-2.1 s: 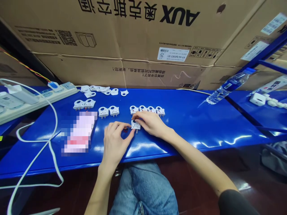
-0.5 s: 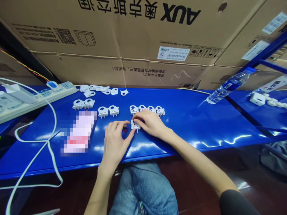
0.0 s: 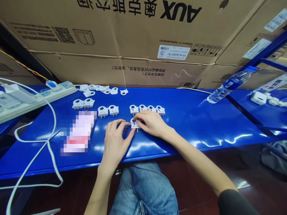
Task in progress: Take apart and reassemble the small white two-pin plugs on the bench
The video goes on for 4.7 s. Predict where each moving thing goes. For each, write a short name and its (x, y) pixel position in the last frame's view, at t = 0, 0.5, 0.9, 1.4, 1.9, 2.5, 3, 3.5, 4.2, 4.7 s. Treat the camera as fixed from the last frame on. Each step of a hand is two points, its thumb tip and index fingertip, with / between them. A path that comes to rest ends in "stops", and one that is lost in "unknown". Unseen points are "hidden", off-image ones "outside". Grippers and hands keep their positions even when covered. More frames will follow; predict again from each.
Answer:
white two-pin plug: (135, 124) (135, 124) (135, 124) (135, 124) (135, 124) (135, 124) (135, 124) (133, 122) (126, 119) (124, 115)
left hand: (133, 128)/(131, 125) (133, 128)/(131, 126) (133, 128)/(131, 125) (133, 128)/(131, 125) (133, 128)/(131, 126) (133, 128)/(131, 127) (133, 128)/(131, 127) (133, 128)/(134, 127) (127, 126)/(127, 125) (128, 127)/(127, 118)
right hand: (137, 120)/(134, 121) (137, 121)/(134, 121) (136, 121)/(134, 122) (136, 122)/(134, 122) (137, 121)/(134, 122) (136, 122)/(133, 121) (136, 121)/(134, 122) (138, 118)/(132, 115) (140, 116)/(134, 111) (139, 118)/(133, 112)

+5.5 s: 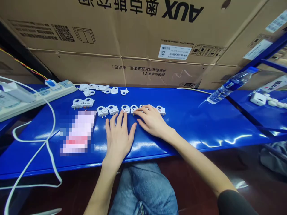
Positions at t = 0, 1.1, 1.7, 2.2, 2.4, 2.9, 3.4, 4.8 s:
white two-pin plug: (113, 110) (113, 110) (120, 120) (132, 124) (134, 124) (134, 125) (136, 125) (137, 129)
left hand: (135, 124)/(127, 112) (118, 122)/(116, 111) (118, 125)/(119, 117) (128, 128)/(131, 125) (130, 128)/(133, 126) (130, 128)/(133, 126) (130, 128)/(134, 126) (129, 132)/(131, 131)
right hand: (138, 119)/(133, 113) (135, 121)/(131, 118) (132, 128)/(130, 128) (135, 120)/(133, 120) (136, 119)/(134, 120) (136, 122)/(134, 121) (137, 119)/(135, 120) (143, 123)/(144, 123)

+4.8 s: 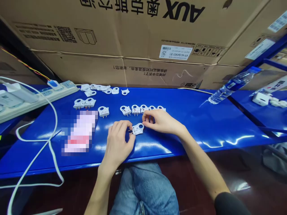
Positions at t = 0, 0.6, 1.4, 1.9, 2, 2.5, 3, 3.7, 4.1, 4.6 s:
white two-pin plug: (138, 129) (138, 127) (137, 123) stops
right hand: (144, 123)/(145, 123) (145, 126)/(142, 125) (141, 118)/(137, 121) (143, 117)/(140, 120) (143, 117)/(139, 120) (141, 117)/(135, 119) (139, 122)/(134, 124) stops

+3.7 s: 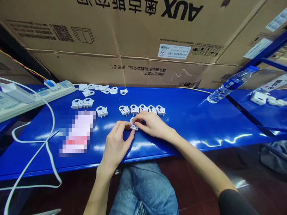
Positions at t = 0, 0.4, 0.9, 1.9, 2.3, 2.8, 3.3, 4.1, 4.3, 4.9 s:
white two-pin plug: (134, 124) (134, 124) (134, 124) (128, 122) (125, 122) (119, 120) (117, 116) (115, 114) (113, 114) (114, 111)
left hand: (133, 129)/(133, 127) (133, 130)/(131, 126) (133, 129)/(131, 125) (123, 127)/(126, 127) (124, 128)/(124, 128) (117, 125)/(117, 124) (119, 125)/(116, 118) (120, 125)/(117, 117) (120, 125)/(116, 116) (124, 125)/(119, 113)
right hand: (136, 123)/(133, 124) (136, 122)/(132, 121) (135, 123)/(133, 123) (138, 119)/(134, 118) (137, 120)/(129, 115) (138, 122)/(129, 115) (138, 122)/(128, 115) (138, 122)/(128, 115) (138, 123)/(127, 115) (143, 115)/(139, 100)

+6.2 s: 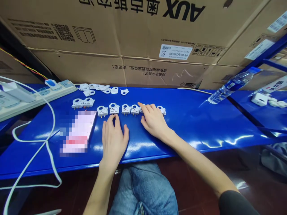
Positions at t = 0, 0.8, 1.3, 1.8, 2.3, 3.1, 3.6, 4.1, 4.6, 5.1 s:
white two-pin plug: (102, 110) (102, 110) (104, 110) (110, 123) (122, 125) (127, 125) (130, 126) stops
left hand: (125, 124)/(120, 114) (124, 122)/(117, 112) (111, 123)/(109, 113) (105, 129)/(110, 121) (117, 127)/(121, 127) (124, 128)/(122, 126) (131, 130)/(127, 125) (133, 130)/(128, 121) (134, 130)/(130, 124) (133, 129)/(130, 121)
right hand: (144, 115)/(139, 103) (144, 116)/(138, 104) (130, 133)/(122, 128) (129, 134)/(122, 131) (131, 127)/(128, 126) (133, 123)/(127, 121) (133, 123)/(126, 120) (135, 118)/(129, 115) (136, 120)/(131, 118) (135, 122)/(131, 120)

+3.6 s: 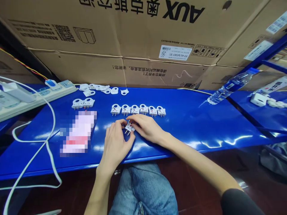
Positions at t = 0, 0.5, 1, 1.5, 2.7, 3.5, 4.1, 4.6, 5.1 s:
white two-pin plug: (130, 127) (132, 124) (132, 124) (131, 125) (107, 121) (103, 116) (105, 110) stops
left hand: (131, 131)/(128, 125) (133, 130)/(128, 121) (134, 130)/(130, 124) (133, 129)/(130, 121) (112, 122)/(112, 123) (114, 125)/(107, 115) (116, 124)/(108, 111) (133, 137)/(131, 123) (134, 138)/(131, 125)
right hand: (133, 123)/(126, 120) (136, 119)/(130, 116) (136, 120)/(131, 118) (135, 122)/(131, 121) (136, 119)/(132, 118) (136, 119)/(132, 118) (137, 122)/(133, 120) (138, 138)/(139, 123) (139, 138)/(140, 123)

